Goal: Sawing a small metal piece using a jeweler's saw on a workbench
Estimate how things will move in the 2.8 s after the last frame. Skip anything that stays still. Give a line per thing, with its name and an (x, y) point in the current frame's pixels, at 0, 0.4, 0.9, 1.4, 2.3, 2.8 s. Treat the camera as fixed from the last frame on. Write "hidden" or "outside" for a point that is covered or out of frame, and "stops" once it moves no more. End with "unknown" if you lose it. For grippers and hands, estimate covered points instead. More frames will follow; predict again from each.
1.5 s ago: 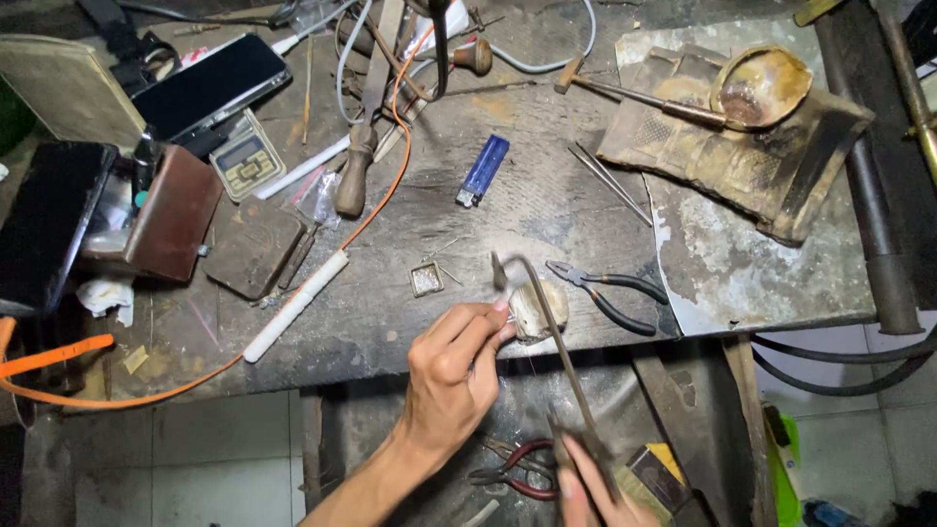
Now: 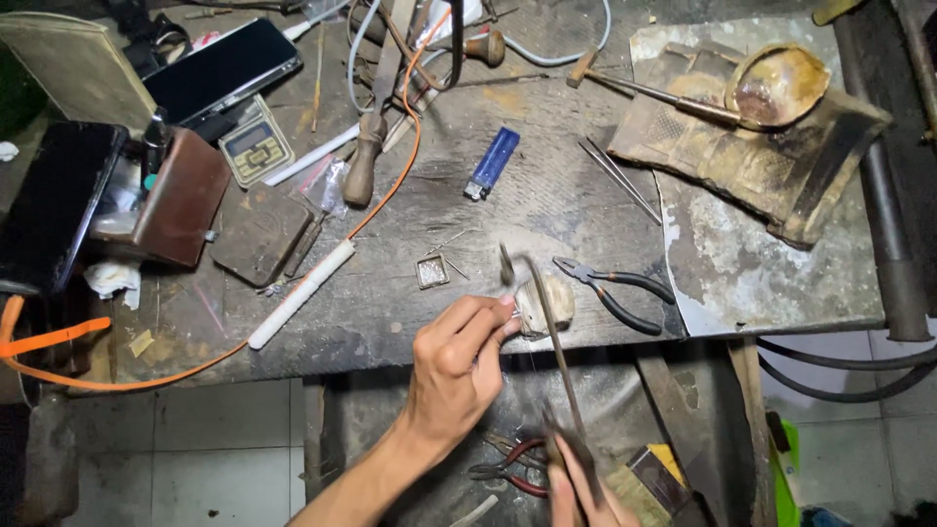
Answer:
jeweler's saw: (564, 369) (573, 373) (558, 346) (570, 370) (572, 375) (565, 362)

